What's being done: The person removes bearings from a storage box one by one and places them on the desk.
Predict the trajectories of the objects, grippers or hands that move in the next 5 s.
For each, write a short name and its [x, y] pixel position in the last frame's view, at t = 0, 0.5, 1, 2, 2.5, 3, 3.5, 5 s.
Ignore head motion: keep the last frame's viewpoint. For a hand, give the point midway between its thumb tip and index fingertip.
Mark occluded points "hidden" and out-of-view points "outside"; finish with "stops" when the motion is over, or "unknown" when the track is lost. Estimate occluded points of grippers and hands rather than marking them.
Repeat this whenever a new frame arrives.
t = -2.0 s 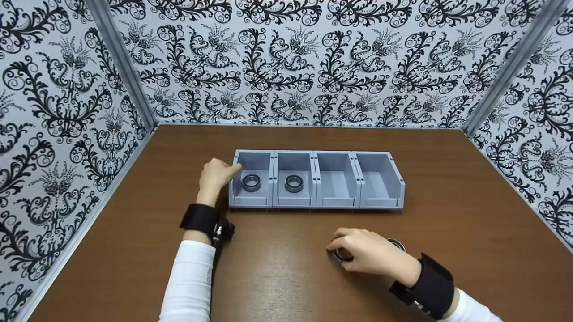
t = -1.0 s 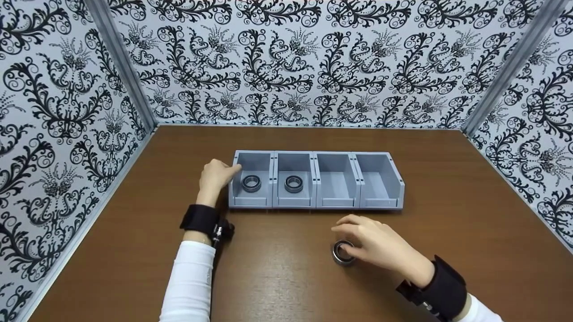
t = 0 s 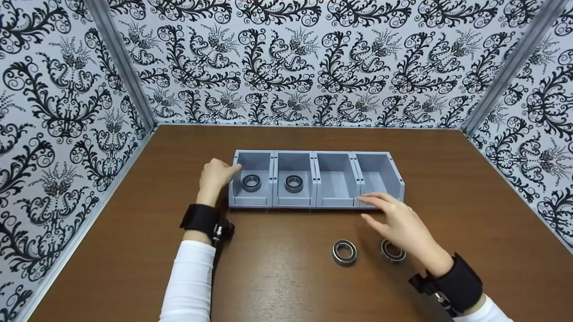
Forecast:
right hand: [362, 210] [375, 200] [390, 192] [402, 187] [398, 186] stops

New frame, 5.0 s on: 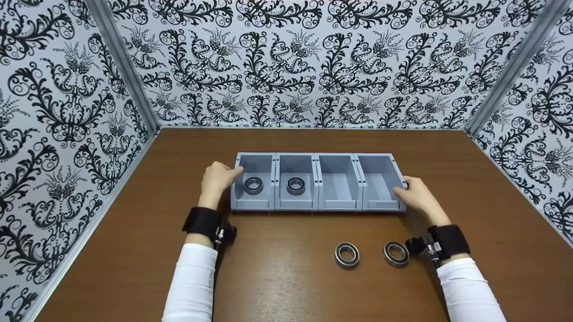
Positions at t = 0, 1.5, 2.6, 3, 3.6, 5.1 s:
left hand: [239, 177] [243, 179] [242, 175] [243, 174] [250, 170] [279, 173]

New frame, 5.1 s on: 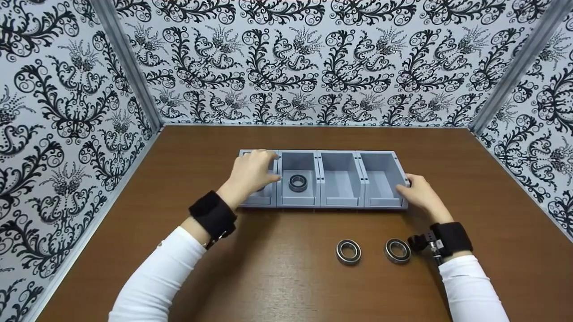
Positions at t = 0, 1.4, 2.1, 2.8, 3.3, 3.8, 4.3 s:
left hand: [281, 170] [305, 177] [307, 180] [307, 184] stops

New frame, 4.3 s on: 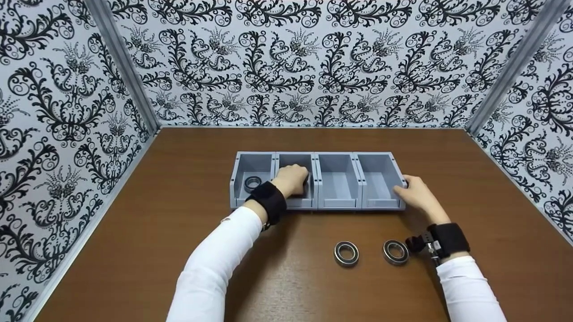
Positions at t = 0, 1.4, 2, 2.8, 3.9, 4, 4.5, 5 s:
black and silver ball bearing: [304, 184] [303, 180] [303, 177] [302, 174] [302, 169] stops
left hand: [301, 189] [302, 189] [303, 185] [302, 184] [304, 178] stops

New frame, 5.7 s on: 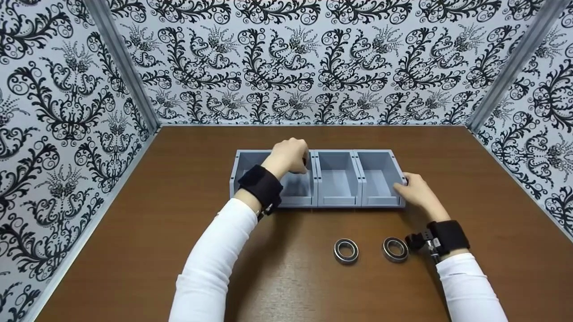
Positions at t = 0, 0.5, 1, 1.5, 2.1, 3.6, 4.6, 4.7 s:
black and silver ball bearing: [304, 161] [303, 162] [302, 163] [302, 166] [303, 173] [302, 195] [302, 211] [302, 212]
left hand: [306, 170] [306, 170] [305, 171] [305, 173] [306, 179] [306, 203] [307, 219] [307, 221]

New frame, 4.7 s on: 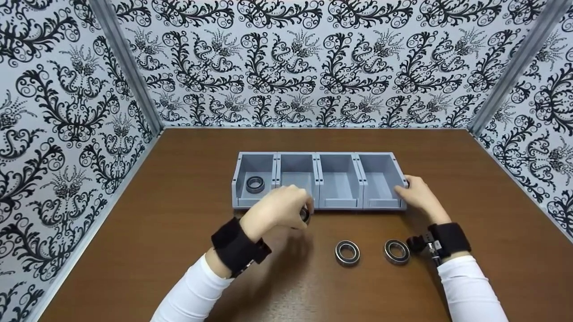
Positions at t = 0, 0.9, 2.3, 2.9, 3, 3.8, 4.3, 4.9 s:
black and silver ball bearing: [304, 214] [304, 230] [304, 244] [303, 247] stops
left hand: [308, 223] [308, 239] [306, 254] [306, 257] stops

